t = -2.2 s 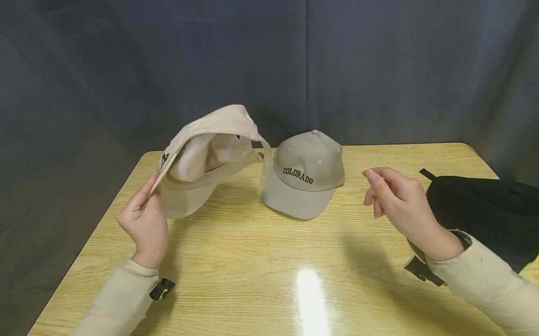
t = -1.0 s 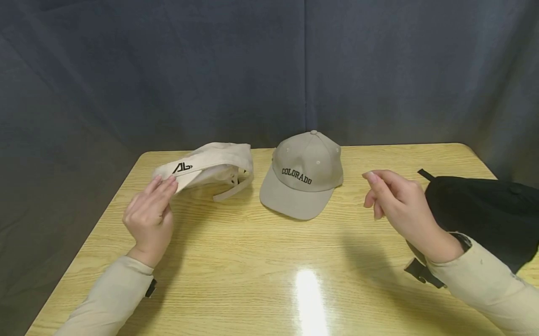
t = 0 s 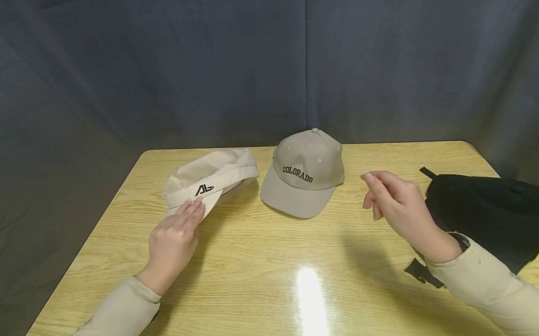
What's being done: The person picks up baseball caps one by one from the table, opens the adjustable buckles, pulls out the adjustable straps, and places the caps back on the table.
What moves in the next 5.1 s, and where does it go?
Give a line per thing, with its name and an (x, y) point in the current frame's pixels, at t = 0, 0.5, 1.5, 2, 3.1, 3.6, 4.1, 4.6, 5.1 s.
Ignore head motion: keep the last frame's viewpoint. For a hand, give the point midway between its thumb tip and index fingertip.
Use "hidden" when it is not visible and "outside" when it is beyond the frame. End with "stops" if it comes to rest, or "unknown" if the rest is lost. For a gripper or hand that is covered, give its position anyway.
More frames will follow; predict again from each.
cream cap with black logo: (209, 179) (210, 185) (214, 194) (214, 199) stops
left hand: (203, 210) (210, 217) (215, 230) (209, 223) (206, 214) (210, 211) (215, 212) (216, 212) unknown
right hand: (357, 180) (358, 181) (358, 182) (358, 182) (332, 193) (319, 194) (311, 196) (303, 199) (299, 203)

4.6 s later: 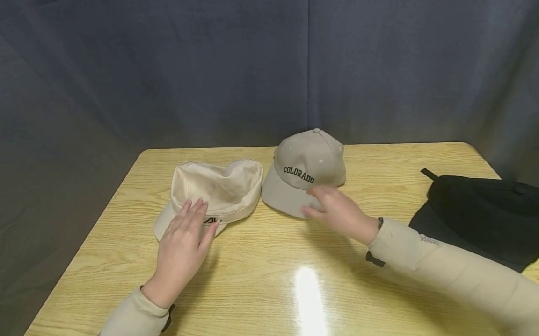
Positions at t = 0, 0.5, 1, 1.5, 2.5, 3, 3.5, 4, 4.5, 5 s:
khaki COLORADO baseball cap: (306, 175) (306, 175) (306, 175) (306, 173) (310, 166) (316, 158) (320, 152) (332, 151) (340, 145) (340, 144)
right hand: (304, 199) (300, 204) (297, 210) (293, 211) (303, 204) (326, 192) (343, 179) (359, 166) (371, 162) (376, 163)

